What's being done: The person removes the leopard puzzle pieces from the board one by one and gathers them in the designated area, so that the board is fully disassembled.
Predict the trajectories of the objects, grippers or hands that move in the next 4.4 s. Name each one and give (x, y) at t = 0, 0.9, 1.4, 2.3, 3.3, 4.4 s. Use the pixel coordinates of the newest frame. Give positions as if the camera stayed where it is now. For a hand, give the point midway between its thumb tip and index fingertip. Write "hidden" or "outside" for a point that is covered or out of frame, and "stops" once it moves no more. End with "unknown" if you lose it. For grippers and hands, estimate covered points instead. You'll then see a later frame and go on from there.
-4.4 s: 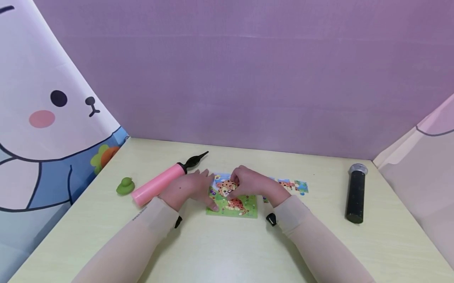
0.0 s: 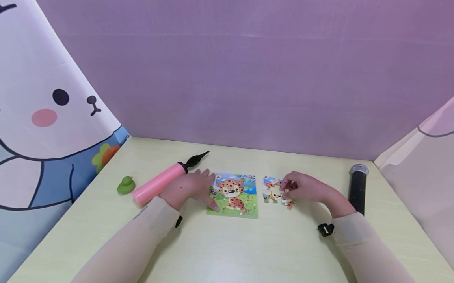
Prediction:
right hand: (281, 194) (274, 170) (253, 177) (238, 193) stops

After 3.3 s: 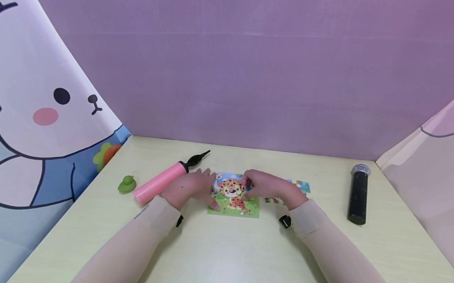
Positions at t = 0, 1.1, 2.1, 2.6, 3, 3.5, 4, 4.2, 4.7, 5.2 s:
blue and green edge puzzle piece: (250, 190) (250, 190) (254, 185) (298, 176) (310, 189) (309, 201) (309, 201) (308, 202) (307, 207) (307, 207)
right hand: (241, 194) (242, 193) (255, 182) (294, 174) (304, 187) (304, 200) (301, 200) (300, 200) (301, 191) (294, 182)

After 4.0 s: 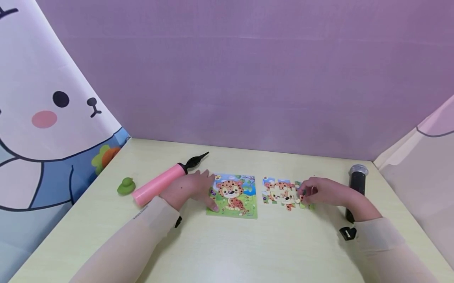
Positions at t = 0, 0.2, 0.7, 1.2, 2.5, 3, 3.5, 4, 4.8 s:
blue and green edge puzzle piece: (306, 201) (306, 202) (304, 210) stops
right hand: (299, 201) (299, 200) (299, 191) (292, 183) (216, 187) (215, 196) (214, 203) stops

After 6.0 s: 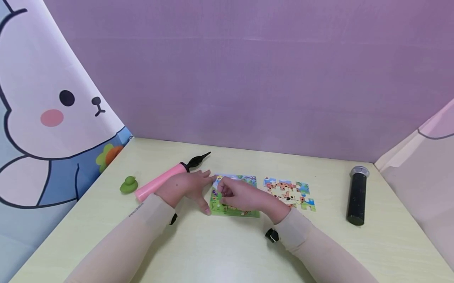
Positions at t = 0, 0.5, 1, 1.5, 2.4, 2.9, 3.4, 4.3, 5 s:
green grass corner puzzle piece: (220, 202) (227, 195) (259, 184) (274, 202) (274, 214) stops
right hand: (219, 199) (230, 188) (262, 177) (277, 195) (275, 207) (273, 206) (262, 194) (230, 203) (231, 207)

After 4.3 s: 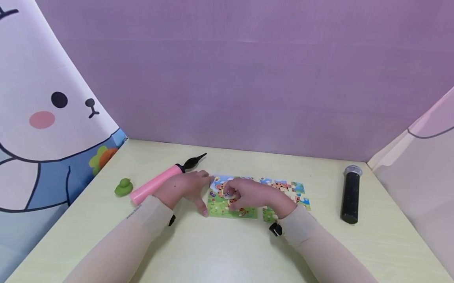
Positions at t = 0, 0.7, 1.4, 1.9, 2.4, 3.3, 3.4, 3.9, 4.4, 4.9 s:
leopard body edge puzzle piece: (235, 210) (234, 209) (232, 205) (234, 204) (234, 204) (281, 200) (285, 202) (291, 216) stops
right hand: (226, 204) (227, 207) (227, 207) (227, 206) (225, 205) (275, 192) (279, 195) (287, 210) (283, 211) (283, 197)

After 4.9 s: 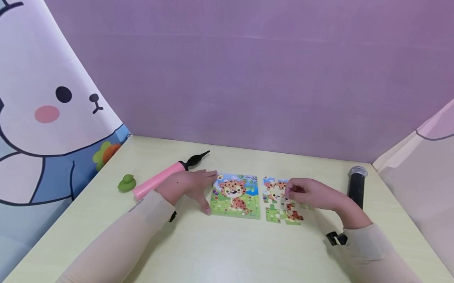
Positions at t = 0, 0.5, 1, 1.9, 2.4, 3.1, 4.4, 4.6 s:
green flowered corner puzzle piece: (253, 208) (253, 208) (253, 208) (253, 208) (253, 208) (253, 207) (272, 202) (283, 203)
right hand: (287, 197) (270, 188) (248, 196) (244, 208) (245, 208) (245, 205) (268, 196) (280, 197)

